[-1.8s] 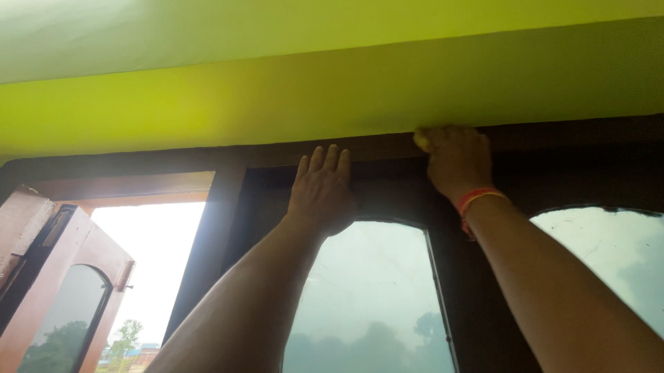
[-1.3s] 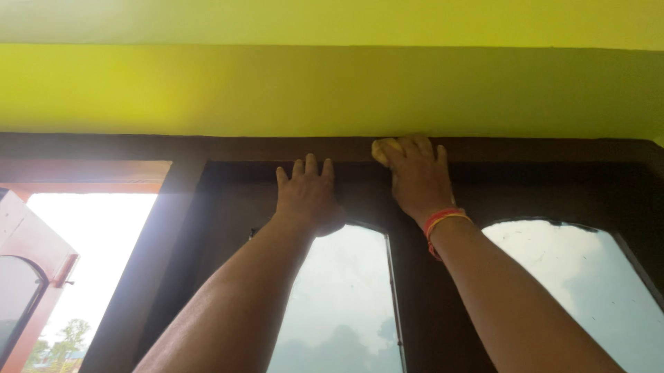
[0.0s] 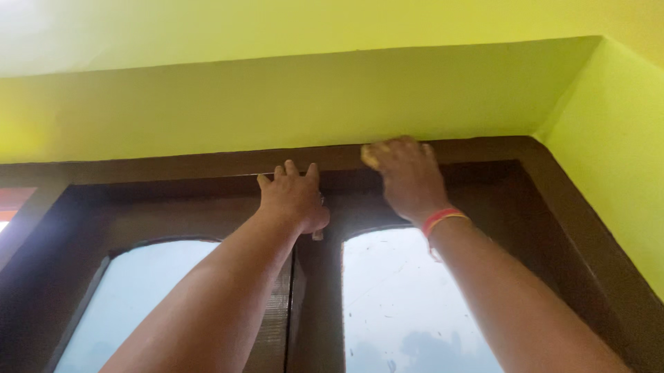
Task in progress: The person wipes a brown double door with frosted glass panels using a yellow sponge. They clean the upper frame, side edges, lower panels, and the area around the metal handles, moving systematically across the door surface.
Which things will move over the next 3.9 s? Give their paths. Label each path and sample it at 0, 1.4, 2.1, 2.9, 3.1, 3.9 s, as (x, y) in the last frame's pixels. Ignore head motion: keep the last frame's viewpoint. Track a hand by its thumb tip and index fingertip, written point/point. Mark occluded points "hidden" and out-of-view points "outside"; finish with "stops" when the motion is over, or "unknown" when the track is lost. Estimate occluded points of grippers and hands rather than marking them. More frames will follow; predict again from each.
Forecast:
yellow sponge: (376, 154) (520, 181) (631, 255) outside outside outside
left hand: (317, 216)/(310, 162) (510, 237)/(507, 192) (628, 304)/(618, 272) outside outside unknown
right hand: (388, 166)/(377, 146) (521, 195)/(513, 182) (641, 278)/(616, 259) outside outside unknown

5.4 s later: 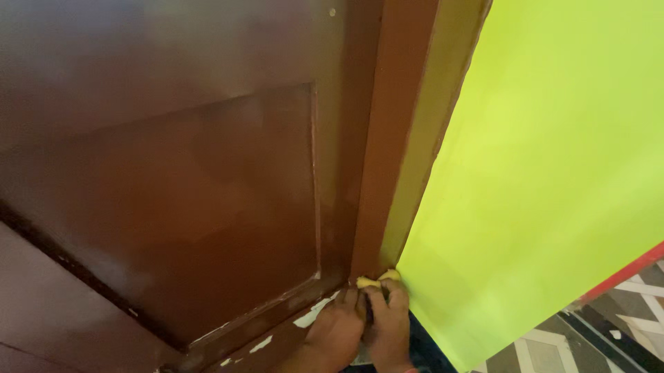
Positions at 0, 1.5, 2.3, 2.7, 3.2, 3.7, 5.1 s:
yellow sponge: (377, 281) (290, 319) (268, 300) (271, 293) (211, 330) (149, 354) (159, 362)
left hand: (350, 329)/(357, 294) outside/(249, 349) outside/(222, 342) outside/(183, 350) outside outside outside
right hand: (363, 309)/(368, 284) (286, 339)/(287, 316) (260, 320)/(268, 299) (264, 318)/(261, 301) (202, 353)/(198, 338) outside/(138, 365) (159, 370)/(162, 362)

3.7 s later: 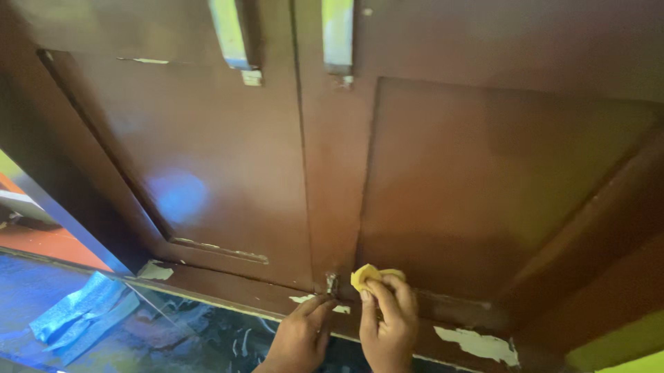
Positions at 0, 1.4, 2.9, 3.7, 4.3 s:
yellow sponge: (373, 277) (347, 283) (344, 287) (341, 288) (315, 270)
left hand: (326, 325)/(335, 299) (289, 315)/(309, 290) (292, 319)/(310, 283) stops
right hand: (363, 290)/(365, 279) (345, 289)/(348, 285) (343, 291)/(344, 288) (340, 292)/(343, 290) (306, 279)/(312, 275)

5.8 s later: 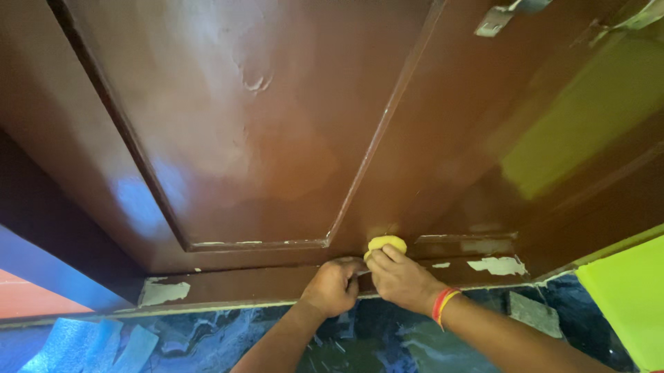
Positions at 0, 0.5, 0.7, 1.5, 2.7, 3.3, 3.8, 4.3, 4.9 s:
yellow sponge: (387, 246) (386, 231) (391, 226) (532, 62) outside outside outside outside outside
left hand: (354, 281)/(368, 268) (353, 281)/(369, 260) (360, 269)/(369, 246) (447, 143)/(450, 120) outside outside outside outside outside
right hand: (382, 282)/(377, 265) (384, 262)/(377, 246) (384, 255)/(378, 239) (486, 102)/(504, 89) outside outside outside outside outside

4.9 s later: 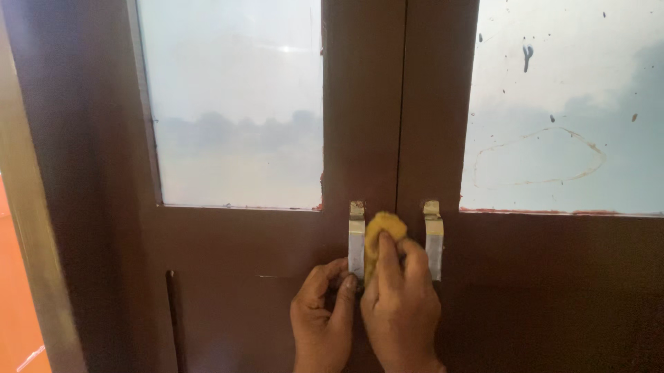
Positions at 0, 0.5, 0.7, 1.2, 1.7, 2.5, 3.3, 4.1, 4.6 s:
yellow sponge: (384, 237) (384, 225) (386, 256) (394, 251) (409, 222) (412, 221) (408, 227) (479, 244) (453, 224)
left hand: (352, 278)/(354, 261) (353, 278)/(353, 259) (351, 287)/(332, 241) (396, 300)/(381, 241) (400, 264)/(407, 226) (406, 255)/(407, 223) (403, 252)/(405, 224) (423, 277)/(415, 230) (420, 282)/(419, 244)
right hand: (379, 264)/(386, 236) (382, 259)/(388, 227) (383, 273)/(390, 247) (434, 255)/(442, 235) (435, 258)/(427, 255) (435, 261)/(427, 260) (431, 258)/(427, 264) (475, 244)/(512, 213) (451, 234)/(467, 214)

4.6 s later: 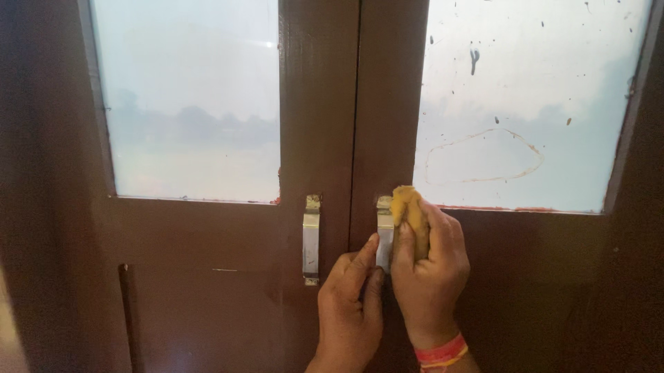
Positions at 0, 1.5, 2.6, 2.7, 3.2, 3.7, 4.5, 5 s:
yellow sponge: (410, 218) (330, 256) (170, 228) (158, 235) (79, 238) (49, 233) (42, 193) (10, 155)
left hand: (378, 273)/(377, 236) (301, 276)/(300, 249) (103, 286)/(89, 242) (69, 285)/(52, 242) (16, 266)/(19, 233) outside outside outside
right hand: (408, 227)/(423, 209) (328, 254)/(339, 236) (169, 238)/(171, 216) (159, 247)/(160, 214) (88, 260)/(72, 230) (38, 261)/(22, 243) (52, 223)/(32, 197) (32, 185)/(2, 158)

